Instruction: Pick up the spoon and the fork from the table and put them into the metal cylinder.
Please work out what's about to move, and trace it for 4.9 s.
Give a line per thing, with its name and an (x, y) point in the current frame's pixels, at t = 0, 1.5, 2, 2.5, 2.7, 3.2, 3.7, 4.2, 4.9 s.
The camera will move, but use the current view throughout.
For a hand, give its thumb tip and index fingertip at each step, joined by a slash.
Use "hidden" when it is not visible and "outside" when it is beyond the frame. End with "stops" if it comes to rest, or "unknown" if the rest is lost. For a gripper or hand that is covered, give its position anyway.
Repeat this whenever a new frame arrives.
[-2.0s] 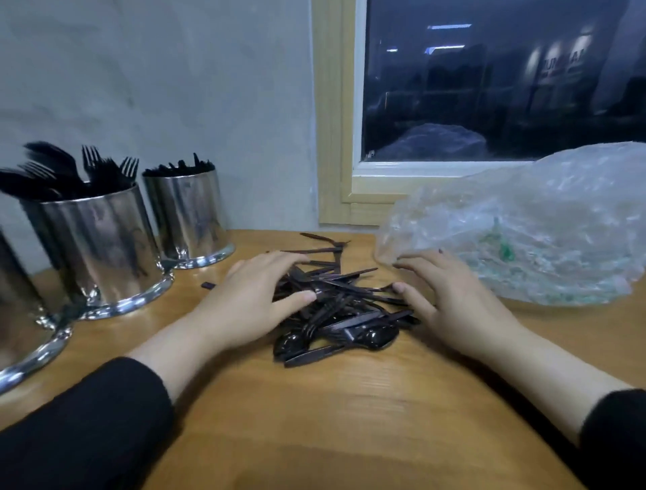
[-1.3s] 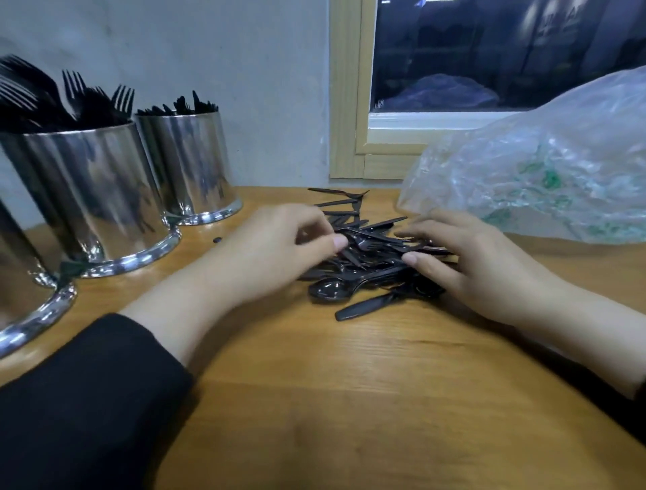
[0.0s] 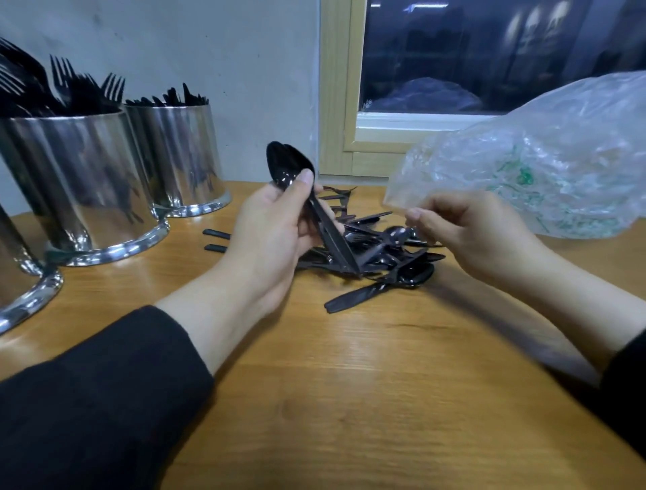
bunch of black plastic spoons and forks: (308, 197) (336, 200) (345, 219) (346, 223) (325, 197) (319, 176) (343, 196) (333, 192) (304, 171)
black plastic spoon: (382, 287) (382, 287) (382, 287) (381, 287) (381, 281) (390, 241) hidden hidden hidden
black plastic spoon: hidden hidden hidden hidden hidden (420, 259) (420, 259) (415, 254) (405, 203)
left hand: (305, 174)/(318, 191) (338, 208)/(352, 229) (358, 230)/(358, 257) (361, 230)/(351, 262) (342, 214)/(340, 230) (324, 189)/(336, 218) (363, 215)/(355, 240) (352, 209)/(346, 241) (318, 181)/(336, 206)
right hand: (408, 211)/(421, 236) (375, 207)/(368, 160) (377, 206)/(372, 200) (405, 263)/(446, 289) (419, 255)/(446, 270) (432, 201)/(449, 214) (426, 198)/(417, 198) (421, 256)/(430, 256) (448, 161)/(433, 164)

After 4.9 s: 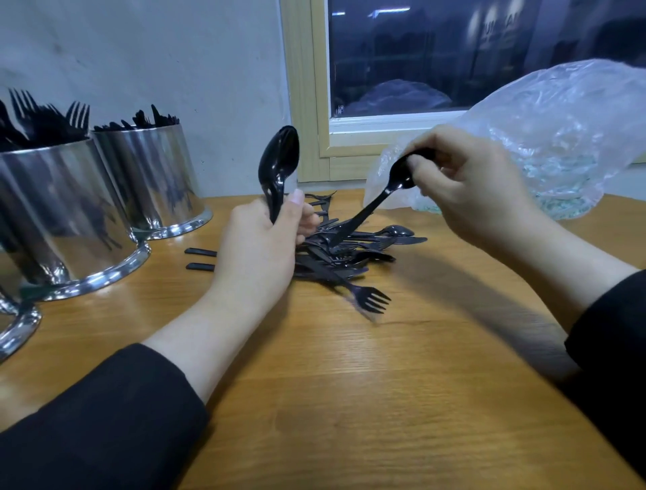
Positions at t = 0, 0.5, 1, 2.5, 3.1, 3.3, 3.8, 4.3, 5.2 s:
bunch of black plastic spoons and forks: (277, 182) (307, 193) (279, 180) (295, 202) (256, 188) (229, 177) (292, 198) (319, 213) (223, 189)
black plastic spoon: (358, 257) (358, 257) (368, 213) hidden hidden hidden hidden hidden hidden
black plastic fork: (346, 284) (346, 284) (346, 284) (333, 222) (280, 186) (254, 166) (326, 192) hidden hidden
black plastic fork: hidden hidden hidden hidden (360, 235) (371, 214) (331, 219) hidden hidden
left hand: (292, 190)/(313, 213) (322, 207)/(314, 241) (294, 191)/(305, 225) (309, 220)/(302, 250) (267, 201)/(275, 223) (246, 188)/(257, 212) (303, 220)/(307, 237) (325, 234)/(326, 250) (226, 201)/(240, 222)
right hand: (415, 159)/(402, 163) (365, 221)/(358, 208) (402, 188)/(392, 195) (371, 194)/(384, 218) (392, 226)/(391, 216) (409, 183)/(402, 186) (376, 173)/(371, 150) (372, 173)/(371, 177) (301, 233)/(272, 236)

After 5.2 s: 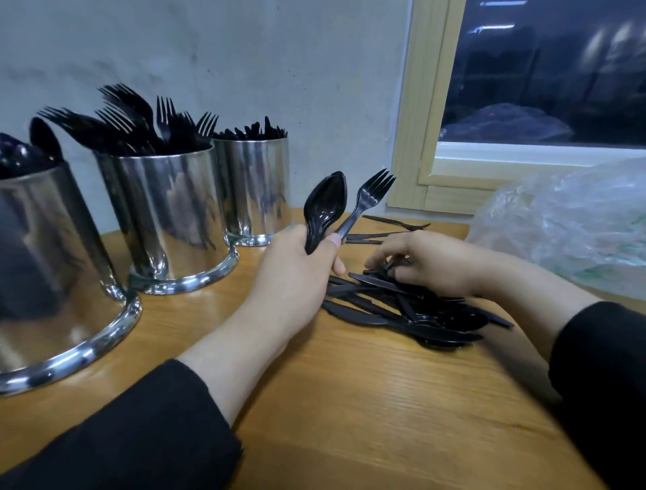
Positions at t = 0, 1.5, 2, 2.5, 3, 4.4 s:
bunch of black plastic spoons and forks: (331, 217) (344, 222) (331, 219) (332, 220) (314, 207) (297, 199)
black plastic fork: (396, 283) (374, 244) (353, 217) hidden hidden hidden
black plastic fork: hidden (392, 273) (392, 273) (391, 278) (375, 214) hidden
left hand: (332, 230)/(342, 255) (346, 241)/(351, 255) (332, 242)/(336, 257) (331, 236)/(337, 258) (313, 224)/(322, 235) (302, 215)/(306, 234)
right hand: (396, 272)/(364, 270) (398, 183)/(399, 189) (389, 186)/(389, 191) (385, 256)/(372, 252) (410, 167)/(401, 159) (340, 288)/(322, 282)

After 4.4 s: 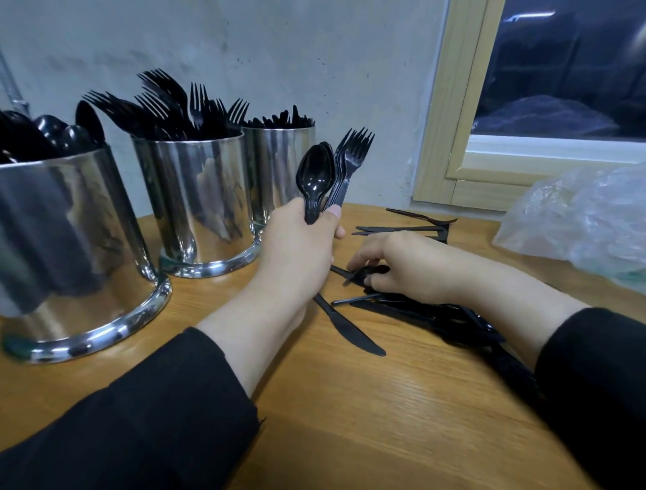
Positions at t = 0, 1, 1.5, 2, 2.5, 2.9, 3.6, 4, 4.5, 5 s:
bunch of black plastic spoons and forks: (326, 187) (347, 191) (317, 187) (317, 186) (345, 194) (351, 194) (393, 207) (395, 207) (396, 207) (443, 239)
black plastic fork: (373, 278) (374, 208) hidden hidden hidden hidden hidden hidden hidden hidden
black plastic fork: hidden (402, 271) (402, 271) (413, 220) (404, 182) (397, 193) hidden hidden hidden hidden
black plastic fork: hidden hidden hidden hidden hidden hidden (450, 299) (438, 291) (473, 258) (458, 271)
left hand: (330, 203)/(334, 223) (354, 210)/(358, 221) (327, 204)/(334, 215) (326, 202)/(333, 212) (351, 211)/(356, 225) (362, 208)/(367, 216) (396, 229)/(392, 254) (398, 229)/(396, 250) (394, 228)/(392, 248) (442, 262)/(442, 291)
right hand: (365, 279)/(346, 273) (394, 164)/(401, 171) (377, 266)/(370, 254) (392, 193)/(387, 192) (409, 147)/(419, 153) (401, 158)/(416, 161) (489, 287)/(489, 278) (490, 284)/(484, 277) (541, 226)/(535, 218) (511, 227)/(521, 226)

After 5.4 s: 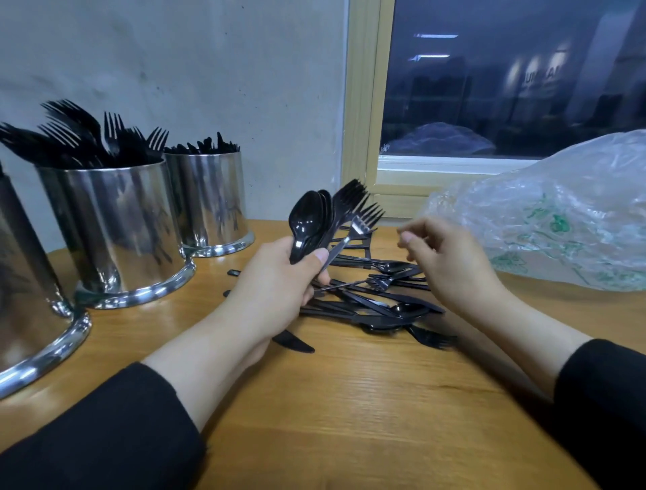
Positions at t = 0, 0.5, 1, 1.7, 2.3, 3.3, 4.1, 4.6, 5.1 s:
bunch of black plastic spoons and forks: (319, 228) (313, 226) (310, 224) (312, 220) (345, 242) (374, 273) (305, 219) (285, 203) (302, 211)
black plastic fork: (345, 240) (340, 237) (339, 233) (343, 225) hidden hidden hidden hidden hidden
black plastic fork: (353, 284) (353, 285) (367, 288) (354, 256) (365, 269) hidden hidden hidden hidden
black plastic fork: (396, 319) (396, 319) (396, 319) (396, 319) (396, 319) (396, 319) (396, 319) (393, 317) (376, 289)
left hand: (320, 248)/(323, 265) (315, 242)/(319, 259) (312, 240)/(318, 255) (315, 236)/(320, 257) (348, 263)/(348, 279) (391, 292)/(401, 325) (325, 236)/(331, 260) (300, 232)/(315, 229) (315, 237)/(326, 241)
right hand: (402, 233)/(397, 232) (386, 289)/(361, 276) (378, 290)/(368, 289) (406, 216)/(401, 227) (398, 220)/(418, 201) (393, 215)/(396, 234) (423, 327)/(456, 330) (425, 348)/(447, 337) (422, 258)/(420, 265)

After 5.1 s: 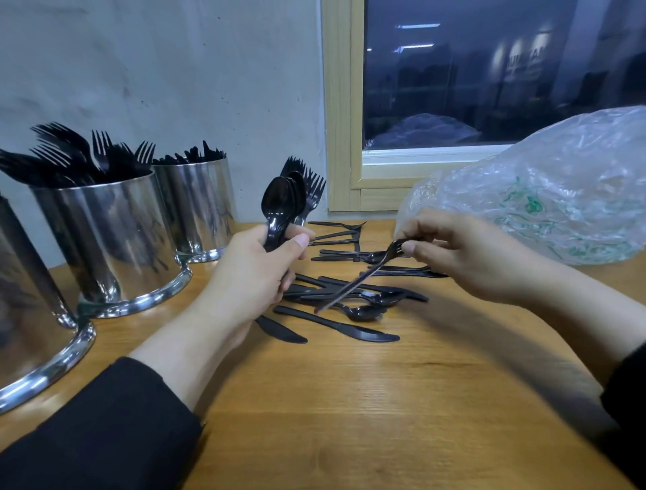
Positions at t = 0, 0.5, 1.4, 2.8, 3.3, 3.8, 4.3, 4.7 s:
bunch of black plastic spoons and forks: (286, 210) (337, 243) (358, 256) (247, 213) (241, 212) (197, 190) (221, 180) (162, 183)
black plastic fork: (361, 279) (358, 259) hidden hidden hidden hidden hidden hidden
black plastic fork: (337, 224) (337, 224) (337, 224) (335, 218) (330, 219) (292, 181) (246, 181) hidden
left hand: (300, 234)/(311, 237) (351, 274)/(343, 282) (369, 283)/(348, 293) (251, 221)/(262, 246) (245, 221)/(252, 246) (206, 199)/(215, 228) (232, 188)/(248, 205) (161, 178)/(195, 199)
right hand: (401, 246)/(398, 253) (379, 234)/(383, 236) (387, 232)/(376, 240) (365, 221)/(370, 221) (347, 227)/(363, 226) (309, 146)/(311, 153) (238, 138)/(255, 128) (156, 121)/(160, 155)

